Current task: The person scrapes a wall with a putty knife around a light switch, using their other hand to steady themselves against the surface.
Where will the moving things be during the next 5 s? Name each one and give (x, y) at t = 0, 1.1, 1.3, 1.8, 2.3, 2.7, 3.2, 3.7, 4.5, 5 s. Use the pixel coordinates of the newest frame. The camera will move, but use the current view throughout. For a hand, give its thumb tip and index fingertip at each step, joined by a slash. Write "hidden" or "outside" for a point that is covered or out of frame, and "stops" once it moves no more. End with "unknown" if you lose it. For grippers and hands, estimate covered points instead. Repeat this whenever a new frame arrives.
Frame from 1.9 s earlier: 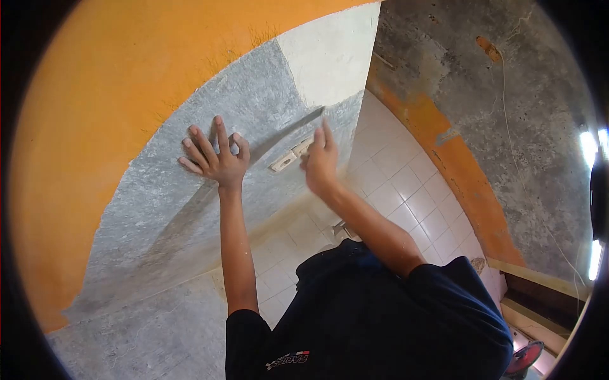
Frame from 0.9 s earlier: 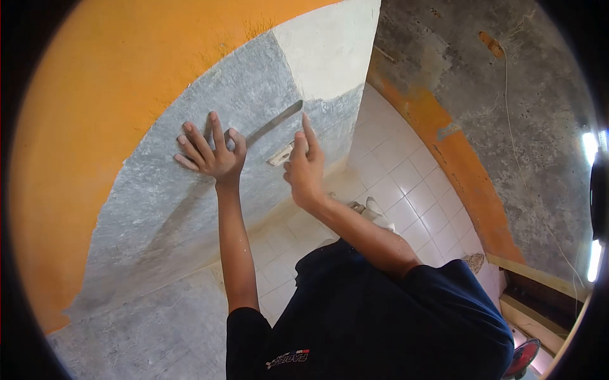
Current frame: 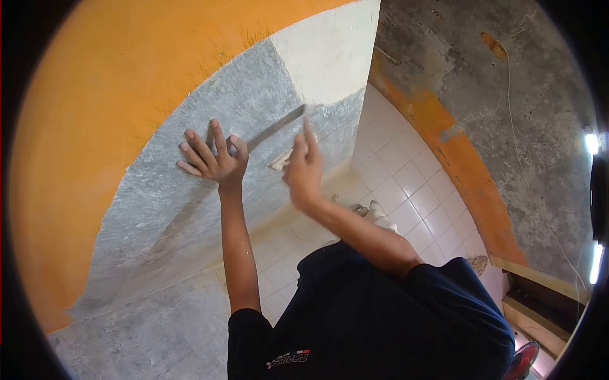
metal putty knife: (306, 124) (292, 129) (300, 125) (305, 122) (317, 121) (294, 129) (302, 126) (318, 121) (322, 120) (328, 119)
right hand: (297, 137)/(306, 120) (292, 140)/(298, 124) (292, 140)/(300, 123) (293, 133)/(299, 117) (307, 128)/(314, 116) (293, 138)/(300, 120) (301, 135)/(306, 120) (308, 131)/(315, 118) (311, 129)/(318, 116) (322, 124)/(326, 115)

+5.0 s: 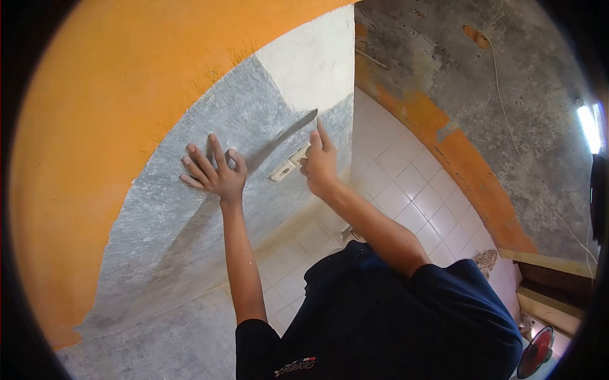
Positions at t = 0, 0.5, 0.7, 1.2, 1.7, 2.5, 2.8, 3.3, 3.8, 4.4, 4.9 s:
metal putty knife: (319, 126) (306, 138) (313, 134) (315, 129) (308, 127) (316, 124) (309, 127) (326, 116) (293, 144) (307, 136) (312, 131)
right hand: (313, 131)/(316, 122) (307, 138)/(312, 127) (305, 142)/(310, 131) (304, 141)/(309, 129) (302, 136)/(307, 123) (308, 131)/(315, 121) (300, 140)/(305, 127) (317, 122)/(324, 112) (290, 148)/(296, 133) (308, 139)/(312, 127) (307, 141)/(311, 122)

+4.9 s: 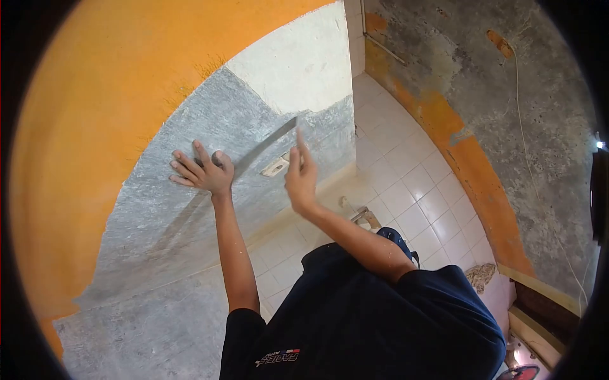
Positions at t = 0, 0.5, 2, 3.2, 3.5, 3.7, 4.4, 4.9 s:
metal putty knife: (299, 136) (311, 131) (302, 139) (292, 141) (290, 138) (306, 129) (291, 137) (314, 126)
right hand: (292, 146)/(299, 126) (303, 143)/(309, 126) (297, 152)/(303, 131) (286, 152)/(298, 129) (284, 152)/(294, 129) (295, 142)/(303, 124) (290, 145)/(296, 128) (307, 134)/(317, 123)

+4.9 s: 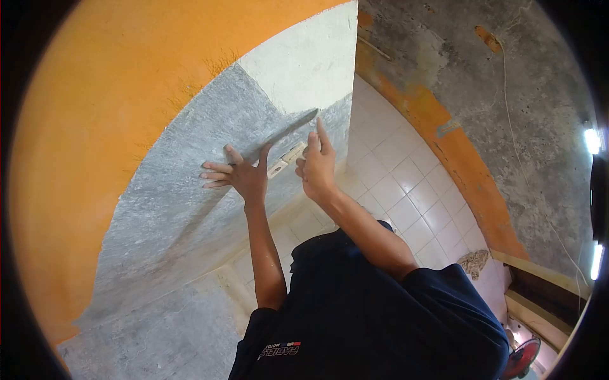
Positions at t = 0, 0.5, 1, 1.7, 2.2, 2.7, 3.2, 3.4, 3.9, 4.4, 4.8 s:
metal putty knife: (319, 126) (319, 130) (312, 136) (303, 138) (308, 132) (321, 128) (296, 141) (316, 128) (311, 128) (309, 134) (316, 126)
right hand: (313, 135)/(320, 123) (311, 134)/(319, 125) (308, 149)/(313, 134) (302, 155)/(307, 135) (301, 153)/(308, 132) (315, 141)/(320, 126) (292, 155)/(301, 130) (306, 144)/(313, 126) (305, 142)/(311, 125) (302, 145)/(309, 127) (309, 137)/(316, 121)

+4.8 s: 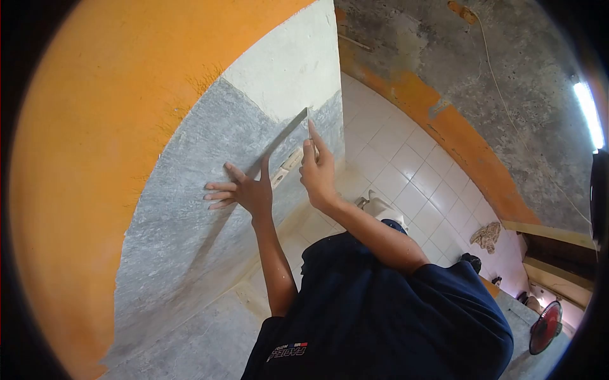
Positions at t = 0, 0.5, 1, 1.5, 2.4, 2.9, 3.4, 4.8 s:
metal putty knife: (310, 128) (301, 139) (305, 138) (318, 127) (315, 130) (321, 128) (305, 143) (309, 139)

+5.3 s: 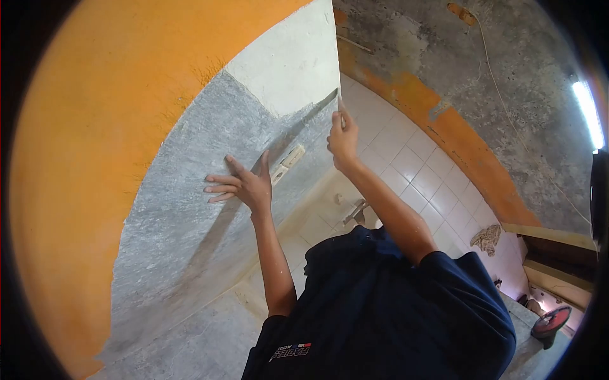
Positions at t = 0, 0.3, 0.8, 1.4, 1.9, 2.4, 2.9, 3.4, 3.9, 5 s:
metal putty knife: (340, 104) (341, 102) (319, 124) (329, 114) (328, 120) (322, 123) (322, 122) (330, 117) (335, 112) (323, 117)
right hand: (332, 117)/(337, 105) (334, 111)/(337, 100) (313, 136)/(316, 119) (321, 128)/(323, 113) (323, 128)/(326, 114) (321, 131)/(324, 117) (320, 135)/(319, 121) (326, 129)/(328, 114) (327, 126)/(329, 113) (319, 127)/(321, 114)

